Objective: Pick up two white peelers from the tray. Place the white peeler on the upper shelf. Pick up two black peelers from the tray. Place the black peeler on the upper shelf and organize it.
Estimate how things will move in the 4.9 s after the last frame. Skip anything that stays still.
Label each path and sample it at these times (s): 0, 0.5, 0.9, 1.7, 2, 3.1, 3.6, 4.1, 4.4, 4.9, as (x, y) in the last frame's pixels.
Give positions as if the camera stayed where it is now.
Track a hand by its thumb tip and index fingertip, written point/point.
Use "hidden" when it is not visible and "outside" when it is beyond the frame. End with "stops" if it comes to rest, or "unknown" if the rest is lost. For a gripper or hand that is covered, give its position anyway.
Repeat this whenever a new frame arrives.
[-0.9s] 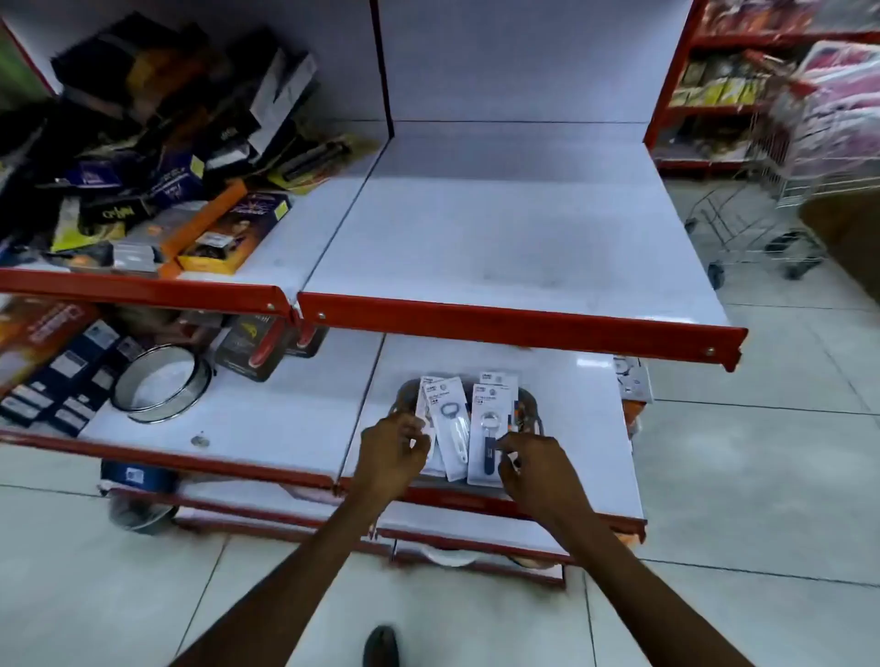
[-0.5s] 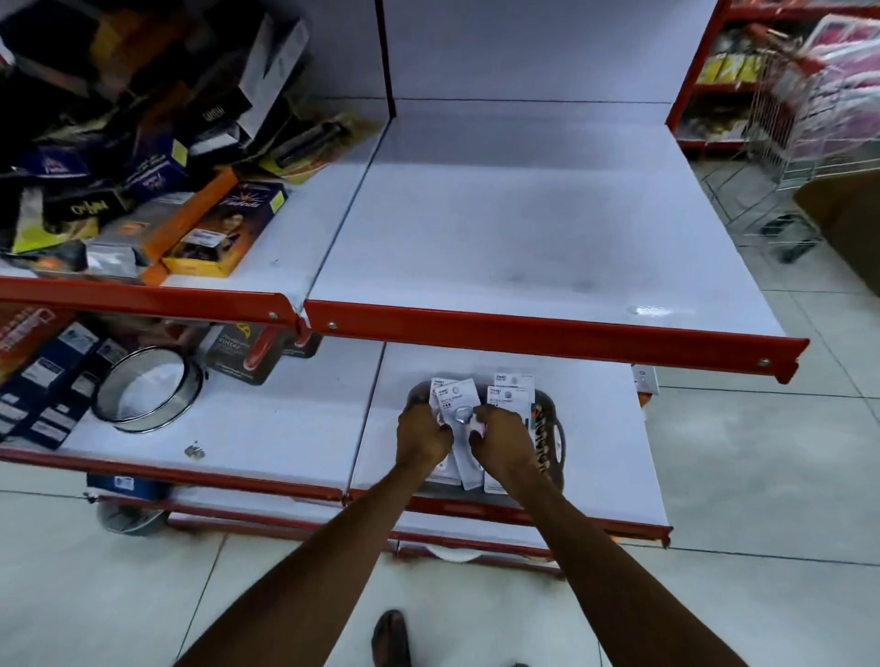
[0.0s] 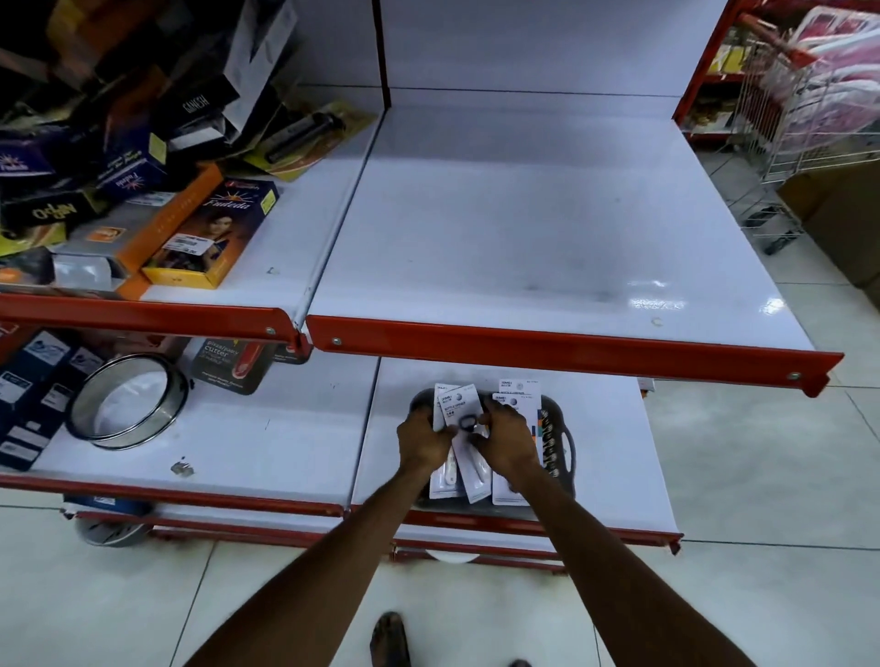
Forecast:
white peeler in card pack: (445, 441) (427, 441) (413, 302) (425, 270) stops
white peeler in card pack: (469, 441) (460, 450) (534, 316) (506, 274) stops
black peeler in card pack: (514, 448) (514, 448) (514, 448) (514, 448) (514, 448) (507, 445) (499, 428) (545, 272) (572, 239) (575, 282)
black peeler in card pack: (520, 424) (520, 424) (520, 424) (520, 424) (520, 424) (520, 424) (578, 453) (689, 324) (666, 261) (658, 288)
left hand: (455, 424)/(442, 401) (434, 449)/(426, 434) (383, 292)/(392, 270) (421, 238)/(404, 230) (486, 378)/(478, 402) (490, 449)/(487, 450) (476, 431)/(478, 430) (507, 285)/(502, 271) (554, 235)/(538, 213) (604, 273)/(583, 240)
right hand: (471, 435)/(478, 405) (470, 446)/(485, 442) (565, 316)/(580, 299) (543, 260)/(560, 258) (585, 388)/(578, 375) (544, 441)/(535, 442) (608, 440)/(594, 442) (744, 326)/(751, 360) (698, 264)/(706, 280) (672, 266)/(677, 235)

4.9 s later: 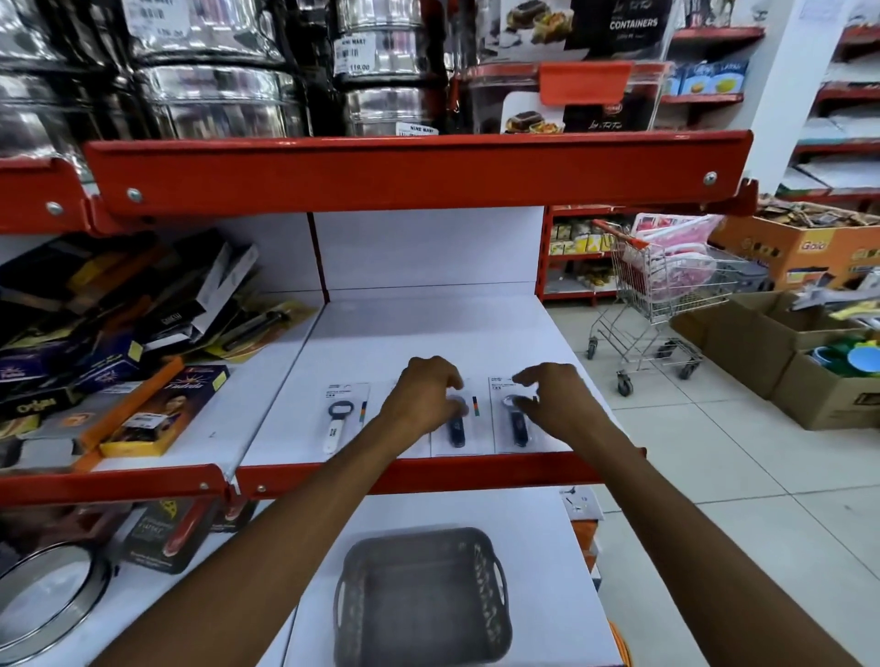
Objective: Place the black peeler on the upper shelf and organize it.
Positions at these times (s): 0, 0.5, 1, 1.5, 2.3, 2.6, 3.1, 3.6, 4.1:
white peeler in card pack: (340, 418) (340, 418) (340, 418) (340, 418) (339, 419) (343, 421) (356, 421) (355, 419) (369, 420)
left hand: (472, 408)/(457, 386) (481, 429)/(475, 403) (491, 431)/(482, 411) (491, 434)/(483, 410) (349, 421)/(354, 395) (356, 428)/(364, 407) (377, 420)/(370, 416) (362, 439)/(370, 399) (378, 441)/(382, 403)
right hand: (514, 398)/(517, 376) (509, 419)/(511, 399) (510, 421)/(514, 416) (509, 422)/(512, 416) (387, 423)/(396, 392) (394, 432)/(400, 403) (401, 433)/(408, 405) (417, 413)/(429, 385) (422, 421)/(424, 401)

